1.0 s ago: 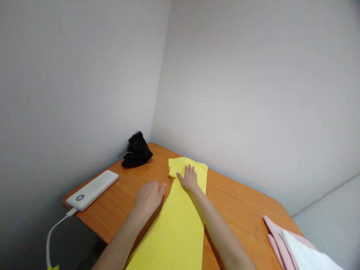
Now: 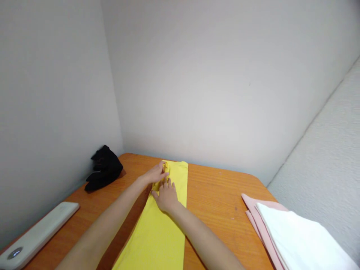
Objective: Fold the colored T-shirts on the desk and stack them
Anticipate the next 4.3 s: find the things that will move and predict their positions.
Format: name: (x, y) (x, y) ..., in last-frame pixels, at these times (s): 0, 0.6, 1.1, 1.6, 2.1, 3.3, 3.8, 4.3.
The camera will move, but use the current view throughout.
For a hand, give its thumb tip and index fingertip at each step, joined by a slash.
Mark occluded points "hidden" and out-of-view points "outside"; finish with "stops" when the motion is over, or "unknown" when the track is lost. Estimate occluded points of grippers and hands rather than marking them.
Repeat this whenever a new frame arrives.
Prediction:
yellow T-shirt: (162, 221) (155, 258) (154, 264) outside (163, 260) (328, 269) outside outside
black printed T-shirt: (105, 170) (105, 170) (105, 170) (105, 170) (105, 170) (105, 170) (105, 164) (147, 206)
left hand: (167, 173)/(165, 165) (146, 202)/(149, 195) outside outside (151, 228)/(145, 230) (200, 212)/(192, 194) (112, 181)/(104, 173) (173, 248)/(171, 245)
right hand: (152, 191)/(161, 181) outside outside outside (184, 260)/(194, 264) outside unknown

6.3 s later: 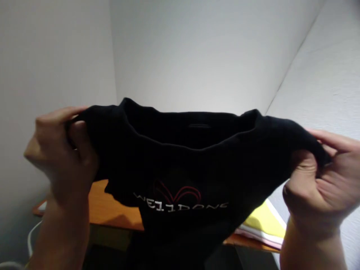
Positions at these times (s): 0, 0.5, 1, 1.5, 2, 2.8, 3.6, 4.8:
black printed T-shirt: (183, 187) (174, 190) (177, 188) (169, 192) (157, 187) (144, 196) (159, 185) (178, 198)
left hand: (79, 131)/(80, 111) (158, 155)/(156, 147) (171, 197)/(171, 184) (204, 241)/(207, 232) (176, 208)/(176, 207) (125, 174)/(121, 183) (150, 158)/(147, 158) (155, 221)/(155, 222)
right hand: (308, 154)/(314, 130) (205, 163)/(206, 155) (194, 200)/(197, 186) (209, 183)/(210, 183) (195, 150)/(196, 153) (145, 173)/(149, 166) (135, 193)/(149, 179) (183, 206)/(180, 202)

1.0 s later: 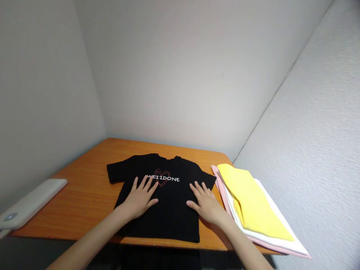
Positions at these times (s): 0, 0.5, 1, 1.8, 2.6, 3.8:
black printed T-shirt: (164, 195) (157, 196) (134, 202) (123, 207) (143, 192) (157, 223)
left hand: (160, 200)/(161, 184) (197, 251)/(201, 239) (161, 224)/(162, 221) (105, 175)/(102, 185) (138, 155)/(135, 154) (137, 235)/(139, 234)
right hand: (187, 201)/(191, 185) (205, 179)/(206, 178) (189, 144)/(190, 148) (131, 173)/(137, 163) (116, 199)/(136, 179) (170, 218)/(168, 212)

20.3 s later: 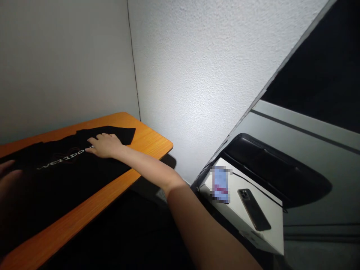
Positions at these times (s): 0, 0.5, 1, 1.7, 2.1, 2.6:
black printed T-shirt: (62, 174) (66, 191) (75, 184) (86, 184) (65, 188) (25, 224)
right hand: (84, 148)/(91, 140) (97, 174)/(96, 160) (101, 172)/(100, 156) (125, 137)/(129, 138) (98, 123)/(104, 120) outside

